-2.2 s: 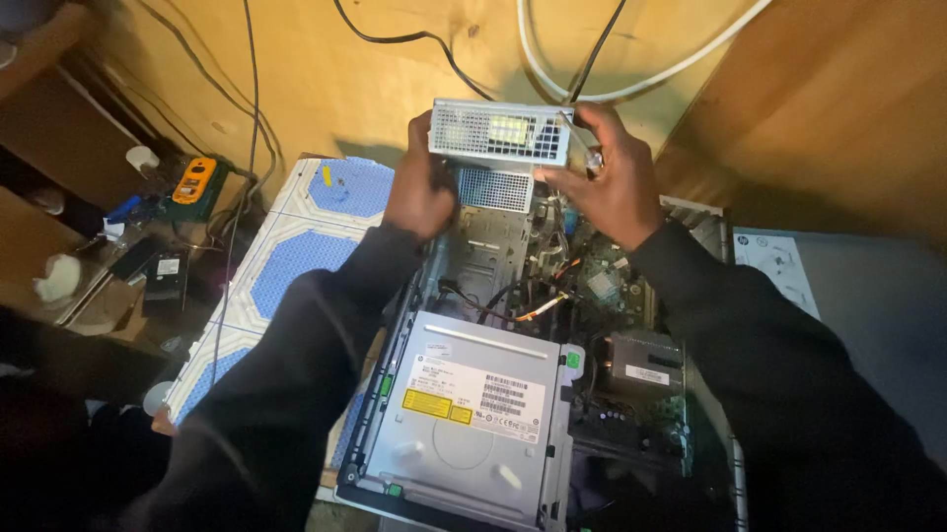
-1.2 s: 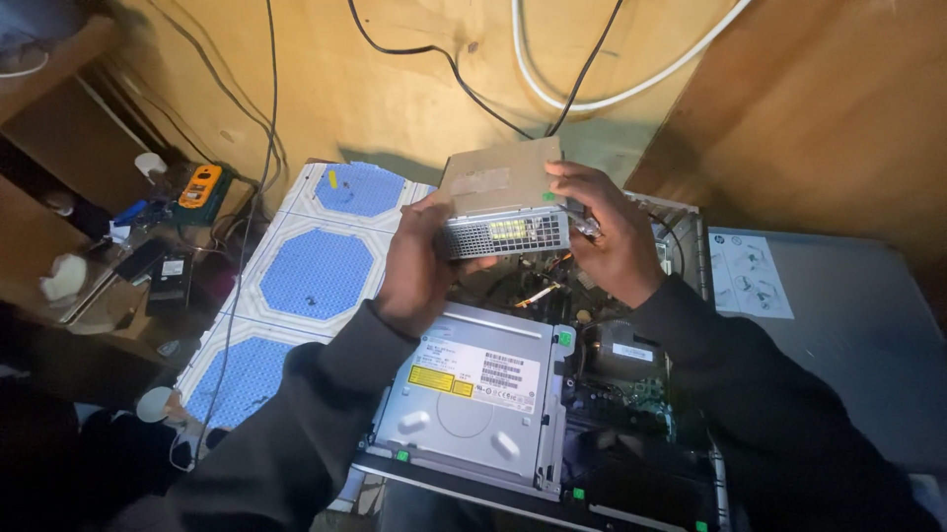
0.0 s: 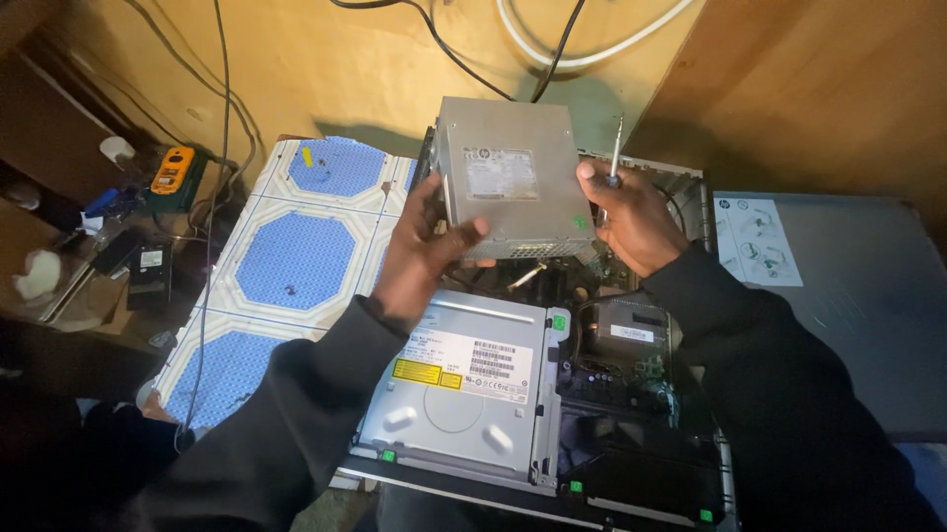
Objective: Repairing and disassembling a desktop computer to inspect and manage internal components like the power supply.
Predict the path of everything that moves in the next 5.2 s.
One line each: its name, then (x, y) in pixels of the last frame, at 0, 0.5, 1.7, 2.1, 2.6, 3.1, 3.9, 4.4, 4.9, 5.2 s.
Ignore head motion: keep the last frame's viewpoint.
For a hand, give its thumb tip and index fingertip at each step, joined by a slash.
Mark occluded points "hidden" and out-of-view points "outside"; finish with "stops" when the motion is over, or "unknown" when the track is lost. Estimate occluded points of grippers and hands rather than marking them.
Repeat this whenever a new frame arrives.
gray metal power supply: (512, 177) (519, 201) (490, 189) (486, 185) (487, 182) (477, 177) (485, 169) (530, 141) (574, 131) (573, 133)
screwdriver: (614, 166) (624, 167) (605, 174) (588, 208) (630, 169) hidden hidden hidden (678, 146) (681, 147)
left hand: (478, 226)/(449, 173) (486, 223)/(488, 209) (457, 215)/(439, 171) (436, 209)/(436, 167) (460, 206)/(433, 159) (446, 201)/(435, 176) (486, 217)/(461, 170) (477, 212)/(458, 171) (489, 182)/(460, 139) (503, 176)/(485, 138)
right hand: (585, 168)/(565, 179) (593, 178)/(565, 164) (570, 183)/(558, 165) (574, 232)/(555, 221) (589, 168)/(572, 159) (495, 296)/(502, 199) (476, 276)/(523, 170) (562, 212)/(587, 160) (617, 167)/(637, 123) (620, 166)/(635, 120)

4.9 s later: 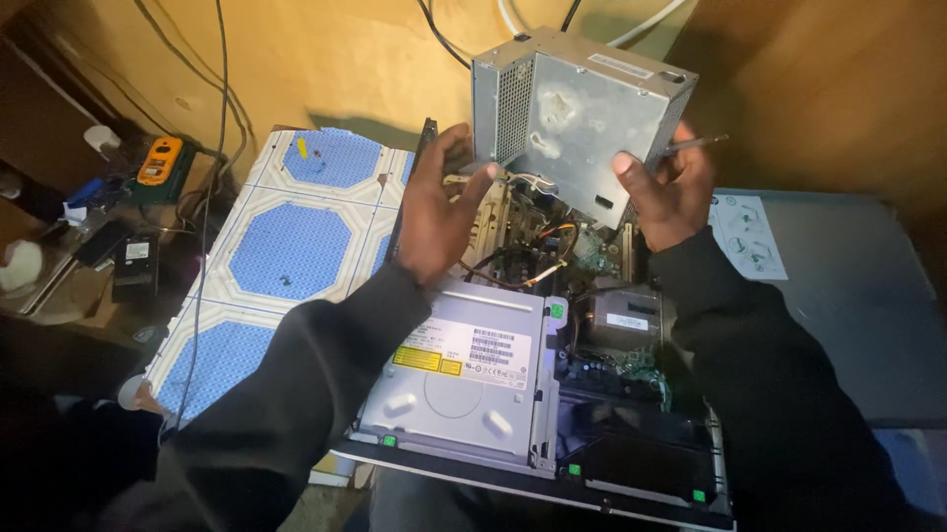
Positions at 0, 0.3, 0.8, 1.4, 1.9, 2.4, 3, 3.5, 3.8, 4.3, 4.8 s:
gray metal power supply: (580, 126) (579, 127) (608, 115) (598, 123) (591, 131) (604, 122) (592, 123) (593, 139) (594, 162) (603, 177) (607, 186)
screwdriver: (681, 145) (684, 146) (718, 140) (726, 135) (723, 127) (703, 123) (696, 125) (703, 131) (709, 132) (702, 137) (685, 133)
left hand: (494, 174)/(465, 129) (508, 168)/(490, 129) (523, 197)/(510, 154) (521, 193)/(505, 126) (541, 198)/(541, 158) (516, 192)/(526, 147) (525, 193)/(511, 149) (544, 201)/(506, 151) (550, 206)/(514, 145) (538, 215)/(535, 151) (538, 217)/(541, 151)
right hand: (621, 163)/(639, 121) (625, 162)/(638, 118) (663, 135)/(666, 127) (660, 147)/(654, 105) (667, 141)/(650, 99) (681, 125)/(662, 156) (663, 130)/(640, 111) (674, 135)/(655, 122) (672, 139)/(651, 145) (684, 128)/(646, 135) (675, 143)/(646, 143)

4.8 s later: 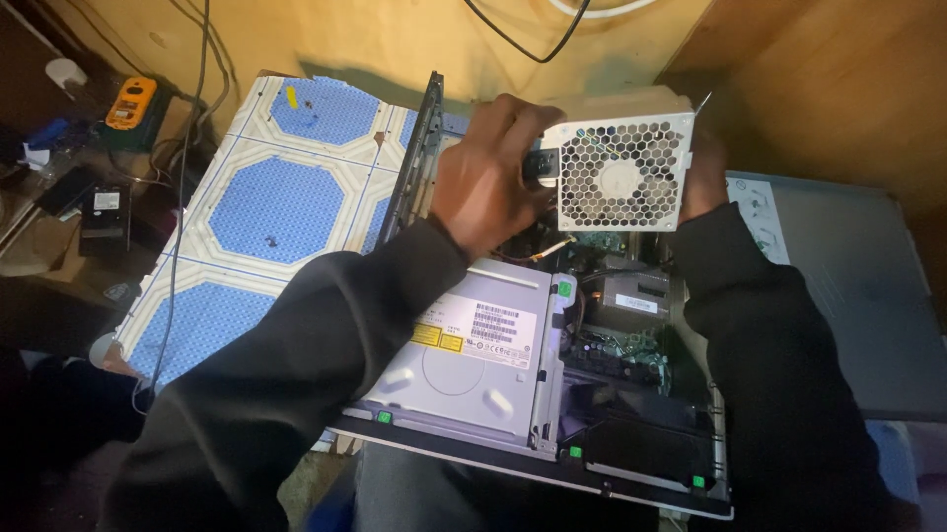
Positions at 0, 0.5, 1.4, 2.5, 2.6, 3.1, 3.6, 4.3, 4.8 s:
gray metal power supply: (618, 160) (616, 168) (606, 168) (599, 169) (598, 166) (595, 168) (586, 153) (583, 143) (586, 118)
screwdriver: (701, 106) hidden hidden hidden hidden hidden hidden hidden (714, 65)
left hand: (547, 190)/(559, 117) (542, 190)/(564, 121) (548, 198)/(529, 141) (541, 197)/(520, 153) (539, 194)/(520, 156) (533, 193)/(519, 147) (524, 183)/(509, 120) (524, 170)/(503, 96) (518, 161)/(506, 93)
right hand: (690, 117)/(658, 115) (696, 97)/(635, 117) (675, 113)/(637, 115) (680, 107)/(641, 108) (677, 106)/(642, 108) (685, 102)/(628, 106) (688, 86)/(640, 101) (696, 91)/(673, 78) (711, 84)/(655, 72)

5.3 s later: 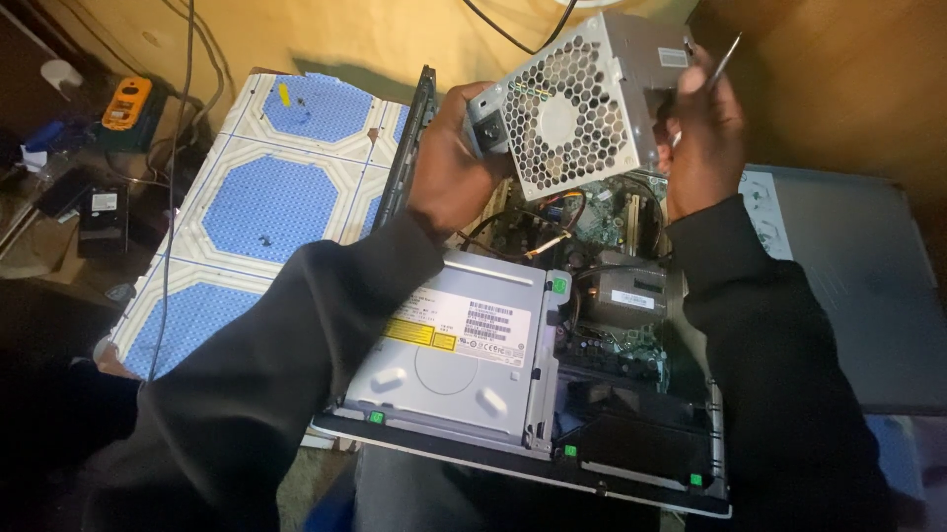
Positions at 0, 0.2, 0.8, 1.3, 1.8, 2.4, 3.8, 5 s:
gray metal power supply: (586, 103) (586, 89) (591, 84) (589, 85) (604, 90) (614, 94) (579, 112) (566, 133)
screwdriver: (707, 84) (710, 79) (705, 52) (704, 53) (726, 37) (757, 66) (695, 99) (641, 134)
left hand: (527, 160)/(512, 96) (519, 157)/(511, 99) (507, 161)/(505, 100) (506, 158)/(504, 107) (500, 146)/(496, 89) (534, 168)/(509, 86) (504, 112)/(486, 59) (510, 130)/(451, 44)
right hand: (691, 85)/(677, 52) (673, 86)/(685, 40) (650, 99)/(656, 75) (645, 108)/(658, 78) (651, 110)/(693, 105) (643, 123)/(701, 86) (657, 132)/(645, 117) (599, 178)/(596, 134)

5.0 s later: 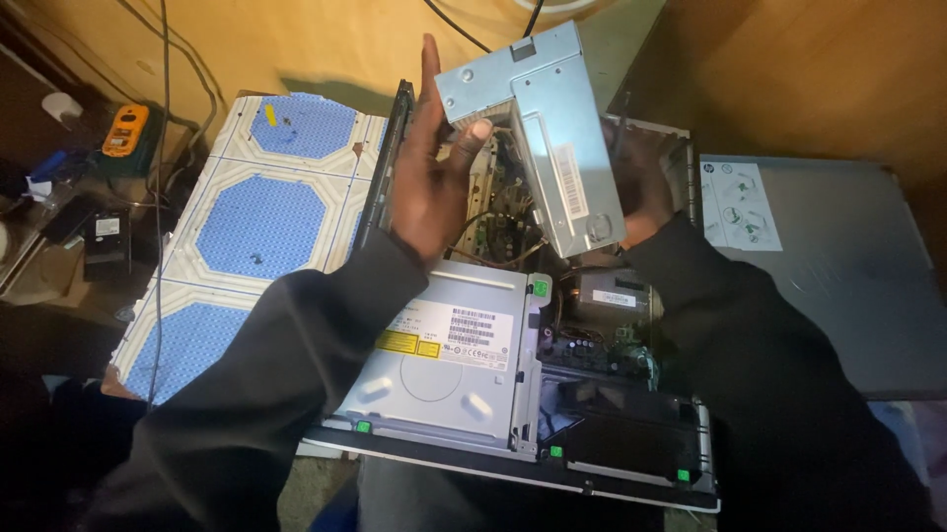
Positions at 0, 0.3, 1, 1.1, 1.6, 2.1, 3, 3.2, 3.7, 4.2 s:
gray metal power supply: (545, 130) (520, 145) (544, 159) (547, 156) (555, 157) (538, 148) (468, 131) (473, 126) (477, 126) (510, 146)
screwdriver: (621, 126) (611, 137) (617, 140) (620, 139) (625, 135) (619, 139) (609, 149) (625, 140) (630, 103) (693, 183)
left hand: (485, 131)/(420, 51) (482, 129)/(396, 57) (502, 147)/(428, 59) (497, 153)/(422, 87) (500, 154)/(523, 158) (484, 143)/(505, 123) (378, 81)/(487, 75) (376, 76)/(497, 81) (377, 75)/(499, 78) (467, 154)/(519, 137)
right hand: (583, 172)/(578, 129) (578, 153)/(563, 106) (585, 154)/(574, 114) (593, 156)/(573, 126) (621, 140)/(582, 128) (582, 170)/(566, 146) (566, 151)/(556, 105) (585, 141)/(599, 126) (607, 126)/(624, 62) (665, 195)/(679, 174)

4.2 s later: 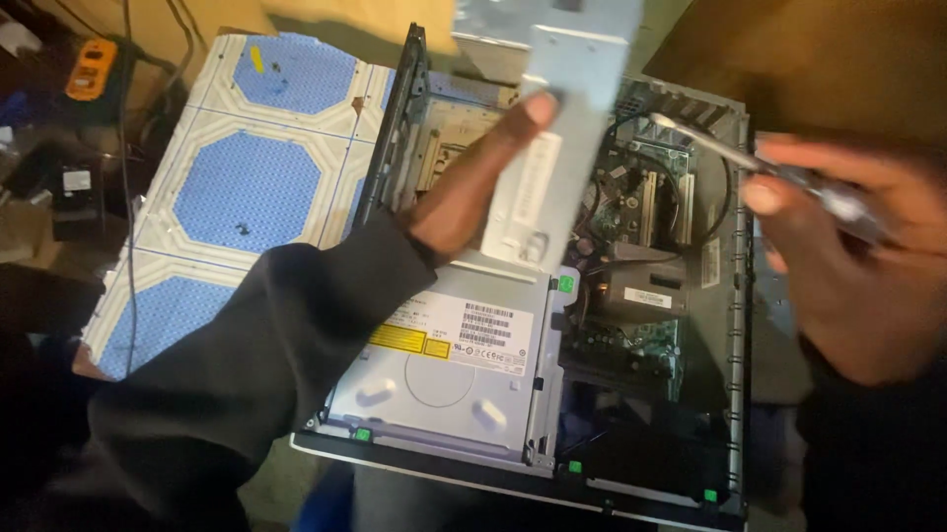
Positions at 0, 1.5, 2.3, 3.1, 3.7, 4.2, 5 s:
gray metal power supply: (559, 111) (573, 135) (581, 134) (568, 132) (577, 130) (582, 127) (586, 129)
screwdriver: (792, 176) (599, 276) (564, 259) (591, 274) (605, 273) (609, 283) (579, 257)
left hand: (519, 118)/(562, 99) (569, 161)/(515, 114) (590, 172)/(520, 114) (577, 170)/(523, 115) (581, 166)/(535, 118) (587, 156)/(513, 112) (599, 160)/(525, 109)
right hand: (753, 188)/(772, 162) (585, 305)/(607, 261) (591, 332)/(594, 274) (587, 304)/(595, 256) (594, 307)/(605, 265) (610, 323)/(619, 269) (610, 317)/(577, 242)

